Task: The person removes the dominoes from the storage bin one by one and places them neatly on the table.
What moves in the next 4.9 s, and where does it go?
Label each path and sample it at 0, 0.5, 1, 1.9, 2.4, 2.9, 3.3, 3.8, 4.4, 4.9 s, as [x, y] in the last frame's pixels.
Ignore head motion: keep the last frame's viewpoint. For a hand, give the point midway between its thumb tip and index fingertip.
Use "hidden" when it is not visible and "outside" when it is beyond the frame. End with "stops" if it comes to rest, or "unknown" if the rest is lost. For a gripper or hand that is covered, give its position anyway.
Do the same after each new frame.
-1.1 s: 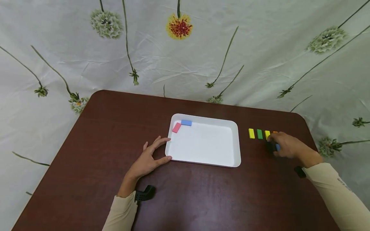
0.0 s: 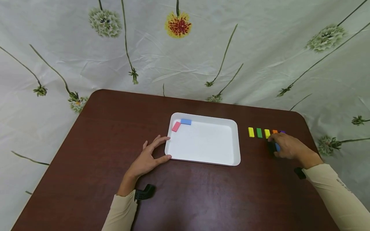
light blue domino: [186, 121] [186, 121] [186, 121] [186, 121] [186, 121] [185, 122] [186, 123] [190, 125] [206, 122] [241, 128]
right hand: [263, 147] [264, 146] [252, 135] [203, 118] [184, 120] [179, 120] [179, 122] [182, 125] [199, 123] [235, 129]

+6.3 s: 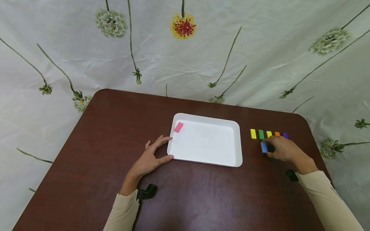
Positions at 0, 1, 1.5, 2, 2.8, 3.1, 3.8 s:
pink domino: [179, 127] [179, 127] [179, 127] [178, 127] [205, 121] [235, 125] hidden
right hand: [256, 148] [227, 130] [190, 129] [173, 127] [198, 123] [228, 127] unknown

